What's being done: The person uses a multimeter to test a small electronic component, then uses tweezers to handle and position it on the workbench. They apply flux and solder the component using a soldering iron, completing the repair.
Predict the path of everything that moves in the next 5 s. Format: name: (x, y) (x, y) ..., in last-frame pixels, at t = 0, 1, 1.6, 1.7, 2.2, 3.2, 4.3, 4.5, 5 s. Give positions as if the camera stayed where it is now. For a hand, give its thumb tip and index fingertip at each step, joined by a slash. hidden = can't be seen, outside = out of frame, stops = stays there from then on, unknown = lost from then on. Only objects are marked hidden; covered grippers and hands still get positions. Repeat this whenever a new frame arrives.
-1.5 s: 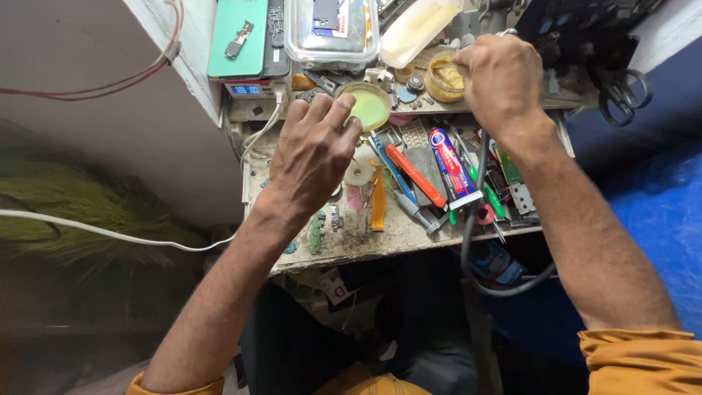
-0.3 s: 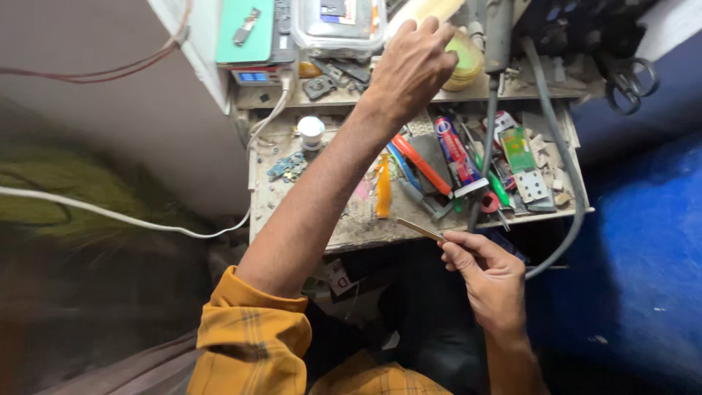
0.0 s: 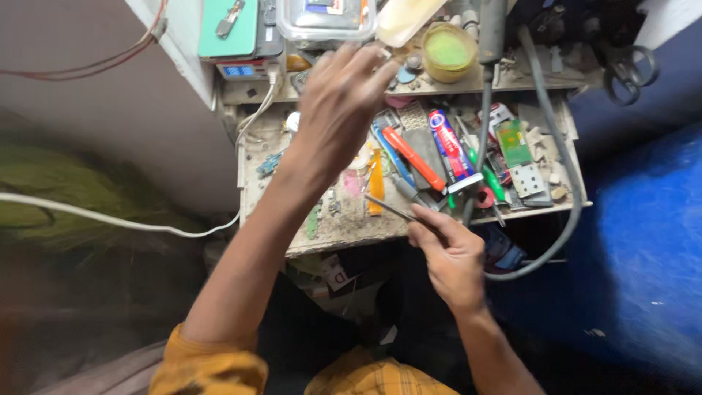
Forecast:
metal tweezers: (404, 216) (364, 213) (364, 206) (364, 207) (396, 209) (384, 171) (417, 182) (401, 178) (379, 175)
left hand: (378, 84)/(389, 67) (334, 229)/(330, 213) (334, 229)/(330, 213) (334, 229)/(330, 213) (333, 230)/(329, 214) (336, 232)/(334, 216) outside outside outside
right hand: (414, 227)/(416, 209) (369, 230)/(360, 219) (367, 221)/(364, 209) (365, 223)/(364, 212) (374, 217)/(374, 205) (380, 184)/(384, 174) (410, 199)/(416, 188) (394, 192)/(399, 179) (377, 192)/(382, 174)

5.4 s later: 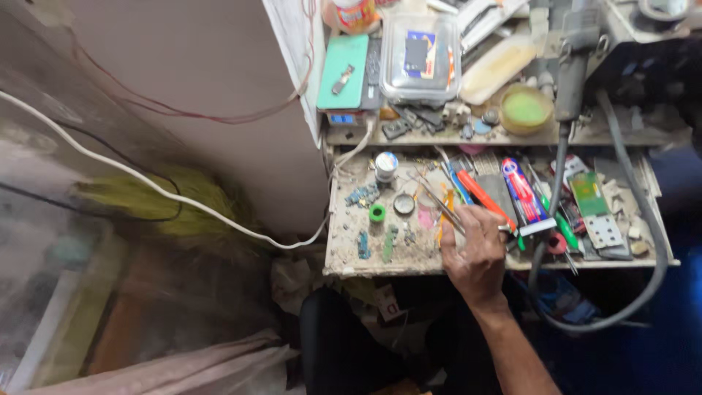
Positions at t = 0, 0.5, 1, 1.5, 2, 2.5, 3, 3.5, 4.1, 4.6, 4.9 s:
metal tweezers: (445, 210) (444, 208) (442, 213) (442, 213) (442, 213) (442, 213) (442, 213) (442, 213) (418, 222) (392, 231) (374, 237)
blue soldering iron: hidden hidden (446, 349) (537, 282) (498, 279) (459, 282) (458, 284) (460, 283) (547, 306) (557, 311) (526, 290)
left hand: (127, 151)/(130, 153) (145, 285)/(149, 285) (452, 363)/(441, 355) (440, 388)/(440, 370) (407, 260)/(402, 240) (405, 258)/(401, 238) (405, 257)/(401, 238) (405, 257)/(402, 238) (433, 213)/(433, 208) (415, 209)/(416, 204) (369, 235)/(368, 228)
right hand: (449, 224)/(460, 207) (449, 226)/(460, 213) (436, 365)/(441, 335) (530, 288)/(553, 291) (477, 259)/(479, 248) (439, 266)/(443, 252) (438, 268)/(441, 253) (440, 267)/(444, 252) (525, 278)/(534, 267) (532, 281)/(542, 263) (507, 268)/(512, 249)

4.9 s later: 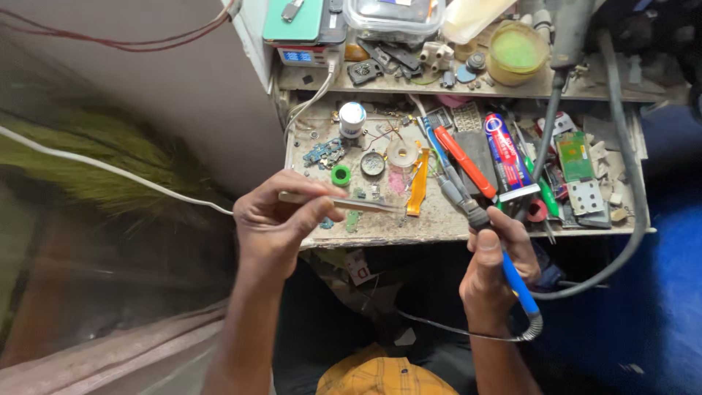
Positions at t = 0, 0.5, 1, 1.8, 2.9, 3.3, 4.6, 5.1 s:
metal tweezers: (335, 202) (319, 199) (340, 194) (343, 202) stops
blue soldering iron: (503, 259) (460, 252) (433, 251) (427, 251) (430, 250) stops
left hand: (327, 201)/(325, 192) (298, 201)/(300, 191) (348, 195)/(345, 183) (355, 198)/(349, 185) stops
right hand: (485, 235)/(491, 213) (438, 231)/(448, 212) (411, 232)/(417, 217) (405, 231)/(411, 215) (406, 230)/(414, 217) (406, 229)/(413, 214) (409, 225)/(415, 213) (411, 224)/(416, 214)

